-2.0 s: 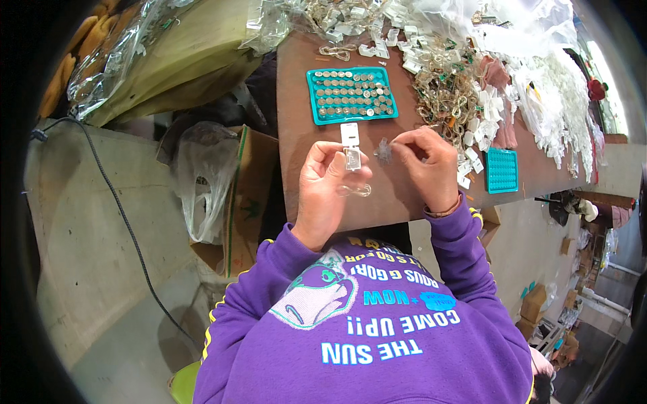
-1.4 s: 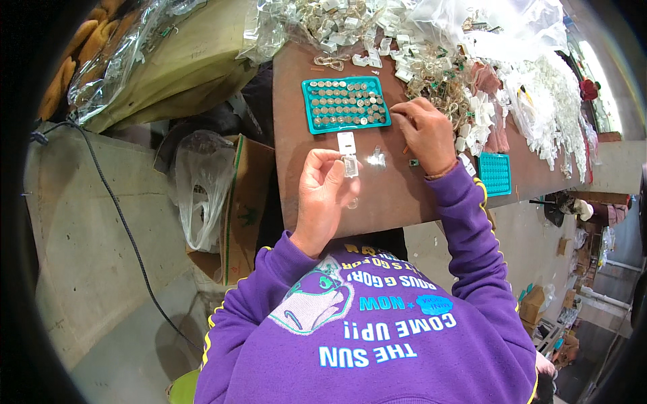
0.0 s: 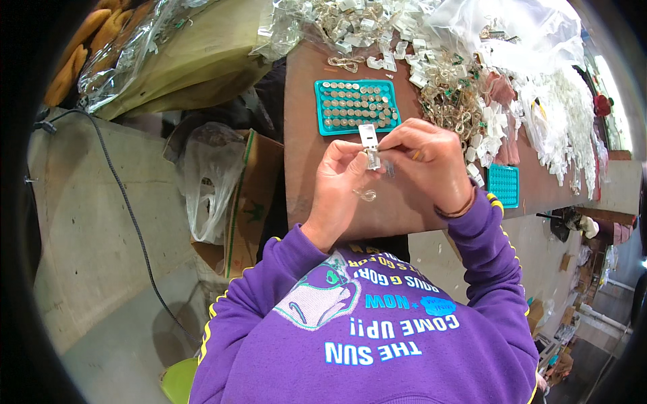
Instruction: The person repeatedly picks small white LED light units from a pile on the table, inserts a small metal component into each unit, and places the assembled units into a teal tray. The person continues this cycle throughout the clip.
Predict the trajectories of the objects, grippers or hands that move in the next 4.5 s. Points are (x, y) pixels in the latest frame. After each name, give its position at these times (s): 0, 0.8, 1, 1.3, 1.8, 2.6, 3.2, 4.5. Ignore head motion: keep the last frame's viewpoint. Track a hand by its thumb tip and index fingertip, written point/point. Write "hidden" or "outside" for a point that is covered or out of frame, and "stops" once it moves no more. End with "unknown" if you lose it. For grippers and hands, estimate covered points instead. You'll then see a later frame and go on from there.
white plastic battery case with LED wire: (371, 155) (373, 157) (367, 154) (368, 155) (369, 155) (371, 158) (383, 171) (366, 172)
left hand: (362, 153)/(363, 150) (361, 154)/(364, 152) (357, 151)/(359, 149) (356, 152)/(358, 149) (355, 150)/(360, 147) (361, 155)/(361, 153) (368, 164)/(380, 158) (353, 174)/(363, 159)
right hand: (388, 151)/(387, 144) (379, 167)/(374, 153) (391, 153)/(384, 137) (397, 110)/(398, 104) (396, 109)/(395, 102) (379, 160)/(380, 152) (383, 157)/(379, 147) (407, 178)/(411, 156)

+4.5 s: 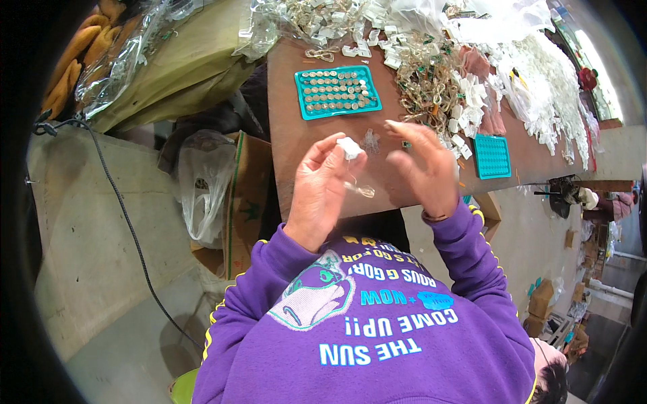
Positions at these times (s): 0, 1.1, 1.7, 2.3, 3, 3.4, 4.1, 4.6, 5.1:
white plastic battery case with LED wire: (350, 148) (337, 152) (352, 155) (366, 154) (370, 162) (372, 166) (370, 166) (368, 166) hidden
small clear plastic tab: hidden hidden (370, 164) (383, 156) (380, 158) hidden hidden hidden hidden
left hand: (338, 151)/(346, 137) (323, 155)/(328, 138) (336, 153)/(346, 139) (348, 148)/(364, 139) (357, 152)/(369, 146) (362, 156)/(372, 151) (360, 157)/(370, 153) (358, 157)/(368, 154) (364, 38)/(377, 18)
right hand: (390, 150)/(392, 128) (376, 163)/(376, 156) (378, 172)/(378, 163) (392, 154)/(391, 156) (383, 159)/(390, 154) (382, 162)/(386, 157) (382, 164)/(385, 159) (378, 167)/(382, 163) (404, 167)/(408, 158)

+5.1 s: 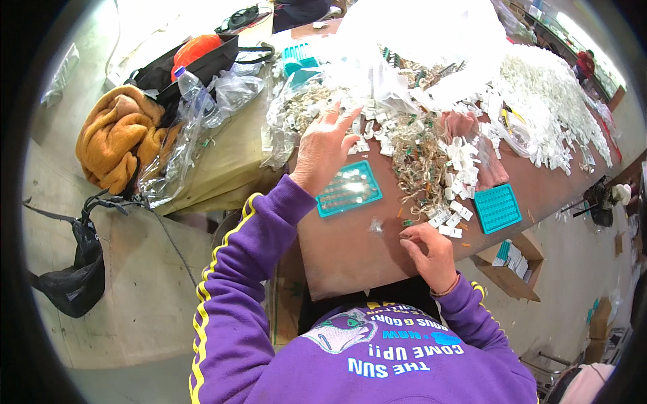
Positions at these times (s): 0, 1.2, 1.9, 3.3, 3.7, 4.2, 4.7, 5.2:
white hinged plastic battery case: hidden (352, 160) (365, 223) (375, 244) (363, 243) (349, 233) (358, 230) (376, 250)
white hinged plastic battery case: hidden (361, 149) hidden (363, 225) stops
coiled LED wire with green circuit board: hidden hidden (400, 229) (391, 229) (392, 233) (384, 248) (381, 256) (381, 291)
left hand: (353, 140)/(357, 121) (341, 155)/(353, 147) (382, 216)/(388, 212) (388, 250)/(385, 250) (375, 246)/(378, 238) (349, 237)/(357, 226) (361, 243)/(354, 236) (373, 266)/(366, 255)
right hand: (406, 242)/(408, 234) (410, 218)/(408, 210) (396, 215)/(393, 213) (395, 218)/(394, 214) (397, 219)/(394, 213) (380, 228)/(375, 225) (371, 239)/(371, 238) (376, 264)/(366, 254)

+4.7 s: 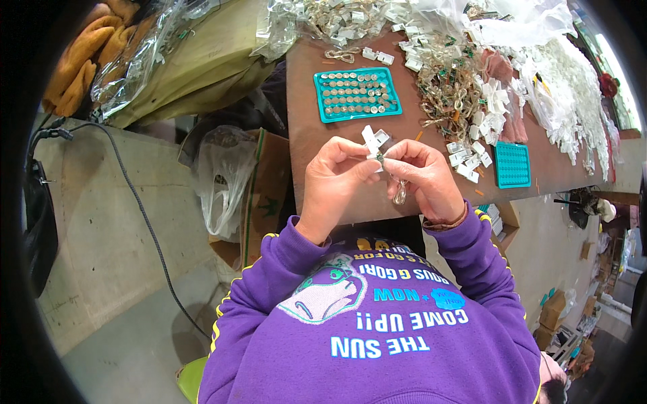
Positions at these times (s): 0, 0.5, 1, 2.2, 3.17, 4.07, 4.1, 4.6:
white hinged plastic battery case: (373, 147) (394, 177) (371, 158) (372, 164) (368, 170) (347, 128) (347, 128) (352, 134)
coiled LED wire with green circuit board: (397, 186) (393, 230) (397, 194) (384, 199) (364, 204) (364, 171) (365, 168) (359, 177)
left hand: (374, 165)/(366, 154) (387, 197)/(380, 181) (374, 168)/(364, 164) (376, 177)/(364, 172) (354, 175)/(361, 175) (338, 133)/(340, 128) (338, 133)/(340, 129) (344, 141)/(345, 134)
right hand: (389, 162)/(387, 161) (393, 195)/(379, 180) (391, 192)/(389, 187) (391, 189)/(391, 182) (373, 197)/(375, 191) (393, 97)/(395, 94) (394, 97)/(395, 93) (389, 79)/(384, 72)

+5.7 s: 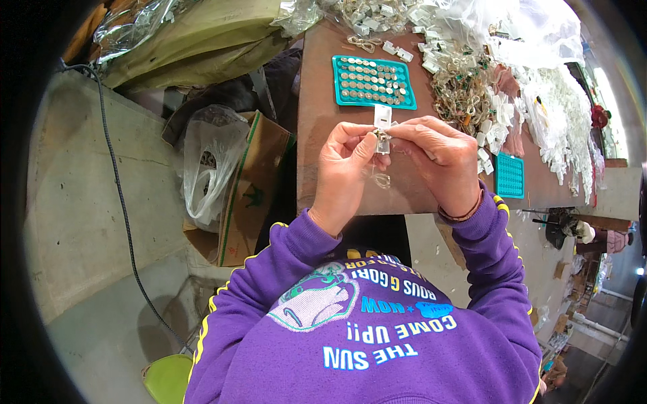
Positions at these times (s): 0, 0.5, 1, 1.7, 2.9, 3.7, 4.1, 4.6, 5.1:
white hinged plastic battery case: (382, 131) (370, 122) (375, 127) (381, 131) (404, 165) (406, 181) (378, 149) (381, 150) (397, 158)
coiled LED wire with green circuit board: (381, 179) (378, 176) (380, 175) (382, 180) (402, 199) (405, 211) (380, 172) (378, 173) (388, 181)
left hand: (371, 133)/(373, 132) (359, 129)/(363, 126) (361, 130)/(367, 127) (372, 135)/(372, 132) (388, 155)/(409, 145) (393, 168)/(406, 162) (366, 147)/(373, 133) (368, 148)/(374, 132) (384, 152)/(393, 140)
right hand: (396, 141)/(394, 129) (394, 147)/(383, 126) (405, 87)/(405, 82) (392, 140)/(391, 130) (404, 178)/(407, 156) (405, 188)/(414, 170) (419, 150)/(417, 143) (424, 153)/(424, 149) (429, 156)/(430, 152)

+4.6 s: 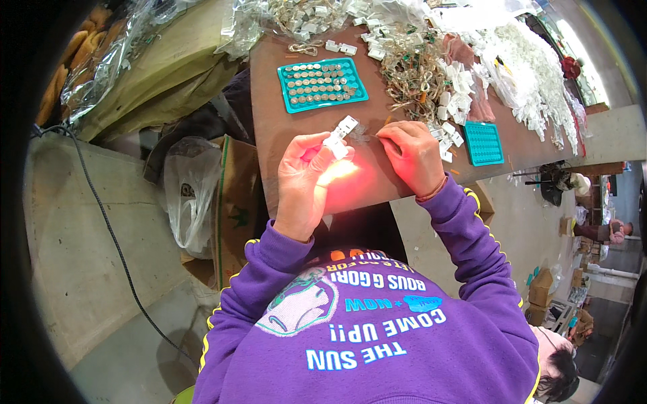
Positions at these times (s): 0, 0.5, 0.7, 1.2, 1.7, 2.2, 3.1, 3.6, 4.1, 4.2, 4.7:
white hinged plastic battery case: (337, 147) (354, 151) (358, 153) (364, 158) (360, 155) (351, 156) hidden hidden hidden hidden hidden
coiled LED wire with green circuit board: (339, 170) (350, 175) (350, 176) (350, 178) (351, 180) (346, 180) hidden hidden hidden hidden hidden
white hinged plastic battery case: (341, 47) (341, 47) (341, 47) (341, 47) (341, 47) (341, 47) (350, 45) (294, 104) (321, 164) (321, 164) (311, 162)
white LED unit with coiled wire: hidden hidden hidden hidden hidden hidden hidden hidden (353, 99) (371, 130) hidden
left hand: (322, 148)/(327, 132) (339, 148)/(347, 135) (344, 146)/(358, 137) (352, 150)/(364, 141) (348, 146)/(361, 141) (337, 149)/(352, 142) (343, 49)/(352, 41) (299, 73)/(301, 69) (332, 163)/(334, 154) (333, 163)/(337, 156) (321, 157)/(325, 154)
right hand: (386, 140)/(384, 136) (390, 142)/(390, 137) (386, 150)/(382, 143) (375, 154)/(368, 140) (375, 152)/(379, 145) (364, 156)/(367, 150) (425, 181)/(425, 176) (402, 77)/(406, 70) (385, 81)/(387, 78) (374, 88)/(380, 90) (402, 23)/(398, 20)

